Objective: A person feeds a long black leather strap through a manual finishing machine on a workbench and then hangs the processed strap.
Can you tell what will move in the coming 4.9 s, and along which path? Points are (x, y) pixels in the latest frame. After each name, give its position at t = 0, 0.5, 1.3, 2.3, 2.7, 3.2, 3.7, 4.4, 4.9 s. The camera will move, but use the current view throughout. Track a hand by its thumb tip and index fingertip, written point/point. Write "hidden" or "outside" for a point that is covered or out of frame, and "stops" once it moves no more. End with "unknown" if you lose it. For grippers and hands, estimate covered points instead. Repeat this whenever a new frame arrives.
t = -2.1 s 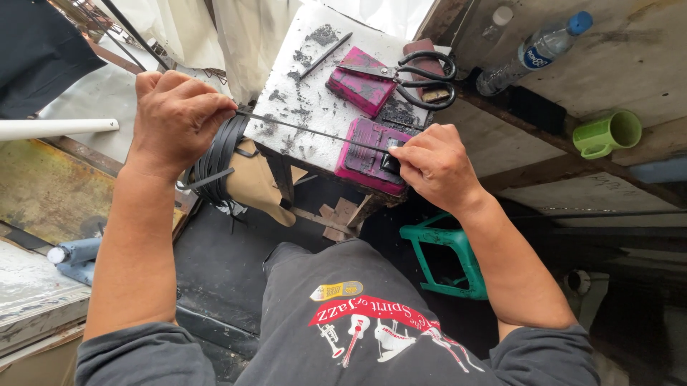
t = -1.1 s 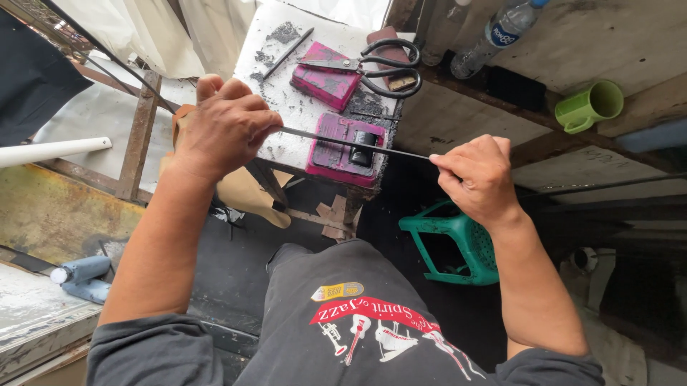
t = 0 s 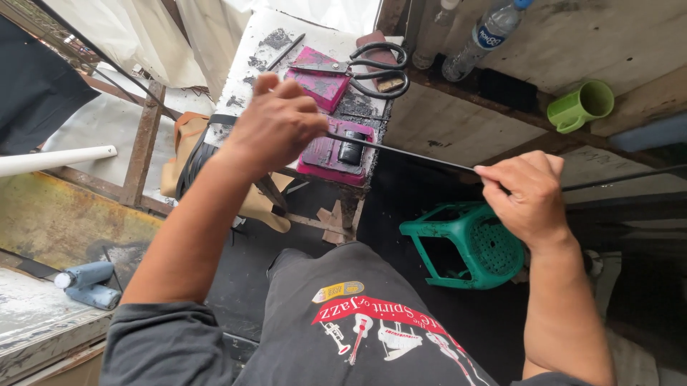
long black leather strap: (399, 151) (275, 122) (310, 137) (417, 161) (423, 155) (367, 154) (306, 136) (361, 145) (394, 154)
left hand: (327, 129)/(323, 134) (197, 95)/(189, 98) (235, 115)/(231, 122) (350, 137)/(334, 149) (362, 146)/(348, 153) (353, 148)/(349, 147) (269, 124)/(263, 124) (321, 131)/(313, 137) (353, 141)/(346, 144)
right hand: (489, 172)/(476, 174) (367, 143)/(357, 146) (401, 150)/(387, 156) (504, 177)/(491, 177) (499, 167)/(485, 167) (381, 153)/(376, 150) (356, 143)/(349, 145) (408, 152)/(405, 154) (439, 163)/(436, 163)

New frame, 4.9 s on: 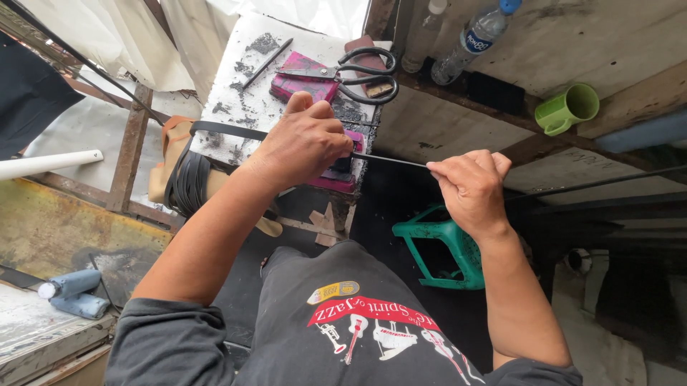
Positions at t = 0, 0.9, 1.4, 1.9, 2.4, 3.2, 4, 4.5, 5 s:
long black leather strap: (389, 160) (358, 150) (299, 137) (328, 144) (381, 154) (391, 160) (322, 142) (364, 152) (397, 161)
left hand: (347, 148)/(340, 151) (325, 146)/(319, 140) (253, 126)/(247, 130) (286, 129)/(275, 136) (335, 139)/(326, 144) (366, 152)/(361, 146) (273, 129)/(268, 127) (315, 135)/(307, 139) (342, 146)/(343, 146)
right hand: (434, 169)/(430, 169) (395, 157)/(387, 154) (365, 143)/(345, 145) (394, 149)/(375, 152) (440, 167)/(427, 167) (432, 163)/(418, 160) (388, 153)/(377, 152) (426, 164)/(418, 162) (452, 175)/(447, 172)

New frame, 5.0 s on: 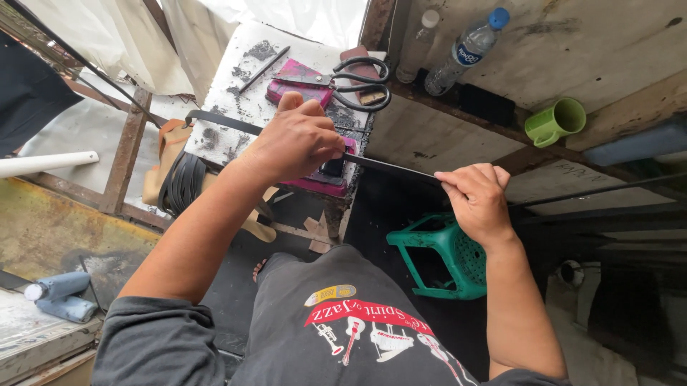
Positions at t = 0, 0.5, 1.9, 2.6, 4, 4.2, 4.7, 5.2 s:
long black leather strap: (389, 167) (387, 168) (298, 142) (382, 161) (326, 148) (313, 144) (343, 154) (384, 165)
left hand: (336, 151)/(337, 152) (357, 157)/(353, 152) (249, 128)/(242, 134) (330, 147)/(326, 150) (275, 135)/(269, 132) (268, 129)/(262, 127) (298, 140)/(288, 138) (335, 151)/(331, 152)
right hand: (442, 182)/(437, 179) (435, 175)/(419, 169) (362, 148)/(348, 151) (438, 175)/(430, 175) (390, 164)/(379, 159) (379, 160)/(364, 156) (408, 167)/(392, 165) (442, 183)/(434, 179)

